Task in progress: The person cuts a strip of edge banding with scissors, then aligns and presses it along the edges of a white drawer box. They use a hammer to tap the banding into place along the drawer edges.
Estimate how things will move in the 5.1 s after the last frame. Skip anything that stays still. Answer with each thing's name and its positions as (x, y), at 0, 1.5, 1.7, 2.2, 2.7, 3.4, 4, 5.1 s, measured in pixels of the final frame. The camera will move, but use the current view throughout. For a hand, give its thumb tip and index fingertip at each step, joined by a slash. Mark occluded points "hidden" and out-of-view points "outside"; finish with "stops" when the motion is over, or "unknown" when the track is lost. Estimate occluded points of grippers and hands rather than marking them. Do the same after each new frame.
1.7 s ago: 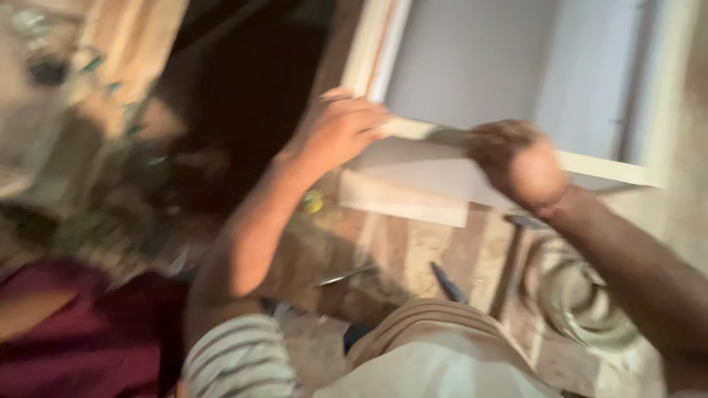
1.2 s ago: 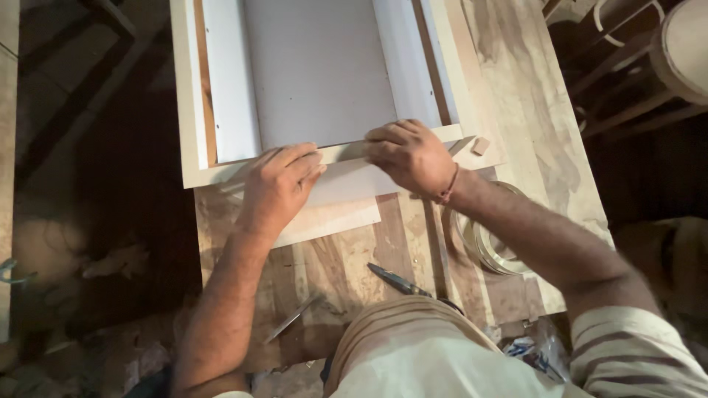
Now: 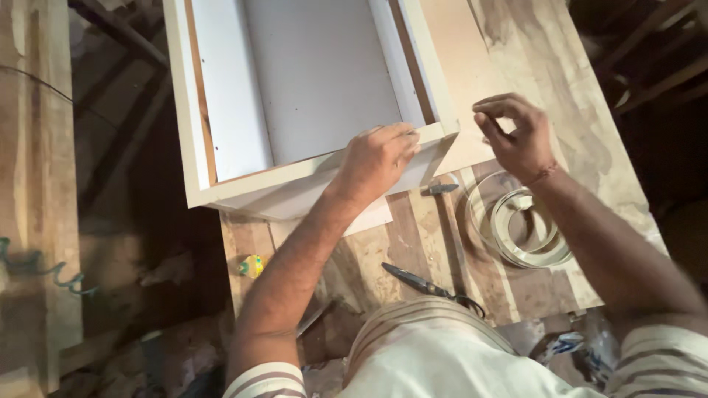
cut strip of cream edge banding: (324, 165) (321, 158) (317, 159) (311, 161) (307, 164) (340, 154) (313, 161) (318, 161)
left hand: (415, 153)/(415, 140) (421, 141)/(419, 116) (421, 139)/(419, 115) (421, 144)/(417, 121) (420, 147)/(417, 125) (380, 161)/(369, 138) (374, 152)/(369, 134) (381, 148)/(374, 129)
right hand: (476, 119)/(476, 112) (441, 127)/(436, 124) (445, 128)/(436, 122) (442, 131)/(433, 128) (439, 131)/(431, 130) (427, 150)/(425, 132) (399, 145)/(392, 134) (397, 141)/(389, 133)

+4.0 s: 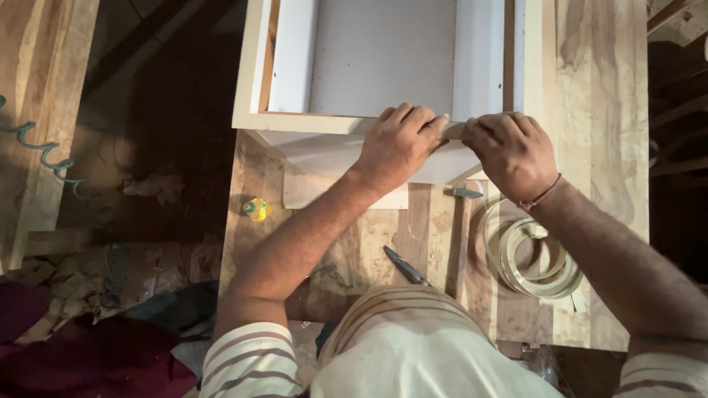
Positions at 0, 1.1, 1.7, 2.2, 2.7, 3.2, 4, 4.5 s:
cut strip of cream edge banding: (374, 126) (378, 127) (377, 89) (435, 104) (394, 120) (399, 124) (413, 105) (374, 132)
left hand: (439, 139)/(443, 119) (444, 137)/(448, 115) (447, 93)/(447, 81) (436, 109)/(434, 97) (417, 132)/(422, 93) (427, 169)/(436, 109) (510, 116)/(515, 114) (498, 139)/(495, 110)
right hand: (468, 141)/(467, 127) (469, 136)/(466, 125) (426, 120)/(427, 112) (457, 110)/(456, 115) (450, 141)/(460, 97) (515, 147)/(514, 132) (535, 112)/(535, 100) (508, 129)/(500, 115)

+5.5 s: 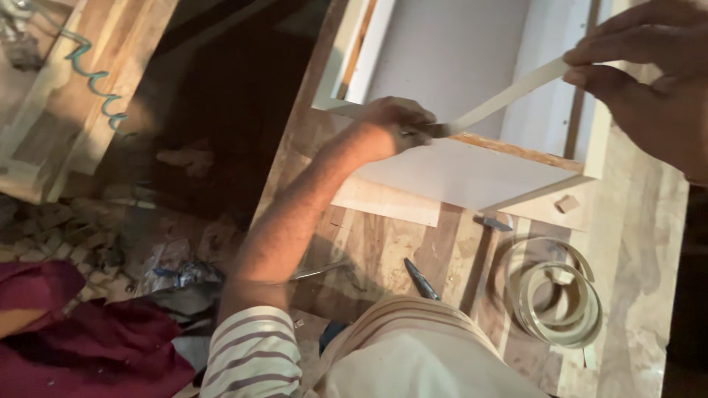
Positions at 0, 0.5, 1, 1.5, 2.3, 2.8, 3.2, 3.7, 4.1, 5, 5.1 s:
cut strip of cream edge banding: (465, 122) (487, 93) (484, 110) (500, 121) (481, 138) (473, 142) (467, 142) (459, 140) stops
left hand: (435, 143)/(435, 123) (384, 130)/(386, 97) (356, 123)/(363, 103) (402, 136)/(403, 108) (405, 138)/(406, 118) (408, 145)/(413, 114) (438, 149)/(442, 127) (436, 150)/(436, 130) (438, 149)/(436, 131) (472, 157)/(473, 137) (482, 163)/(483, 140)
right hand: (579, 72)/(584, 63) (597, 32)/(603, 27) unknown

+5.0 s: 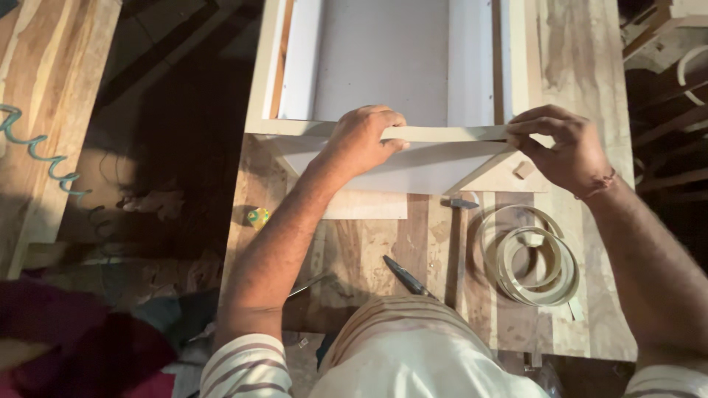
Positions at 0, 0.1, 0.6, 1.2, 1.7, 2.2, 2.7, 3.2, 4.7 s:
cut strip of cream edge banding: (393, 134) (391, 132) (381, 133) (373, 131) (373, 132) (378, 130) (384, 131) (377, 136) (384, 125)
left hand: (407, 147)/(403, 128) (418, 150)/(413, 128) (437, 151)/(432, 130) (459, 150)/(456, 128) (480, 150)/(481, 132) (481, 147)/(484, 130) (486, 149)/(486, 129) (481, 152)/(484, 134) (496, 142)/(491, 125)
right hand: (511, 139)/(510, 130) (510, 139)/(510, 129) (506, 143)/(504, 133) (503, 145)/(501, 135) (502, 147)/(497, 136) (505, 149)/(500, 137) (508, 185)/(509, 181) (491, 129)/(501, 146) (507, 119)/(504, 130)

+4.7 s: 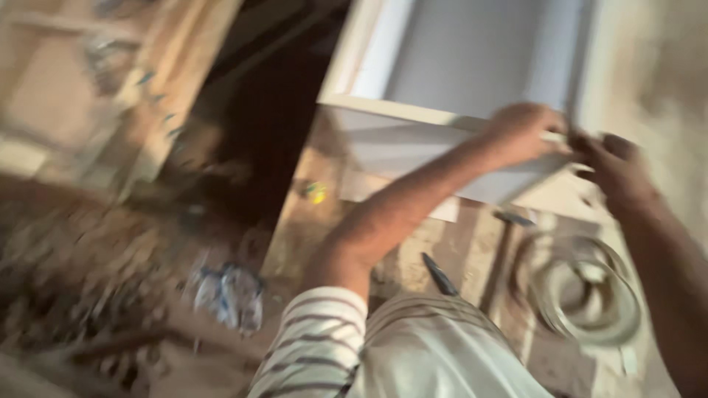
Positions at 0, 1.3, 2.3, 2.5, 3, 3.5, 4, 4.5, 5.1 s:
cut strip of cream edge banding: (448, 119) (439, 126) (398, 116) (390, 104) (388, 83) (394, 102) (396, 116) (396, 112) (417, 150)
left hand: (562, 152)/(561, 134) (352, 132)/(339, 102) (384, 115)/(344, 95) (374, 109)/(343, 93) (362, 102)/(343, 90) (361, 107)/(345, 92) (364, 116)/(340, 98) (365, 115)/(341, 97) (349, 122)/(343, 107)
right hand: (580, 133)/(574, 144) (615, 147)/(617, 153) (394, 118)/(395, 110) (384, 119)/(393, 116) (379, 112)/(385, 121) (380, 119)/(392, 125) (385, 121)/(397, 126) (387, 123)/(401, 128) (388, 112)/(410, 125)

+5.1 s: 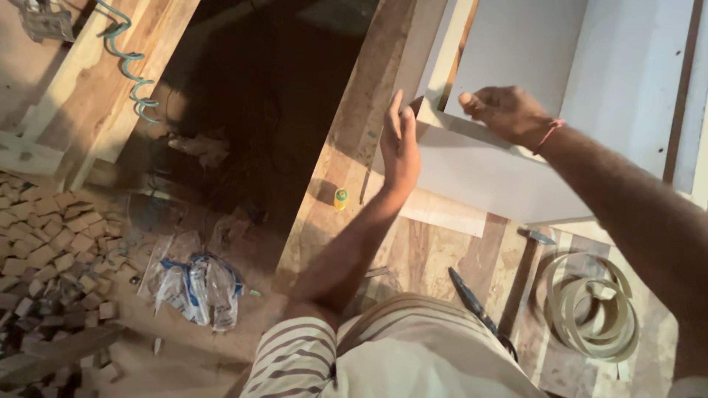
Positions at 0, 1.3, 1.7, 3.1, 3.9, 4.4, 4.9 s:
left hand: (419, 113)/(407, 92) (387, 120)/(387, 106) (445, 148)/(441, 118) unknown
right hand: (458, 106)/(470, 122) (482, 146)/(487, 155) (461, 237)/(477, 238) (476, 303)/(492, 300) (567, 228)/(577, 223) (609, 104)/(644, 83) (608, 117)/(636, 102)

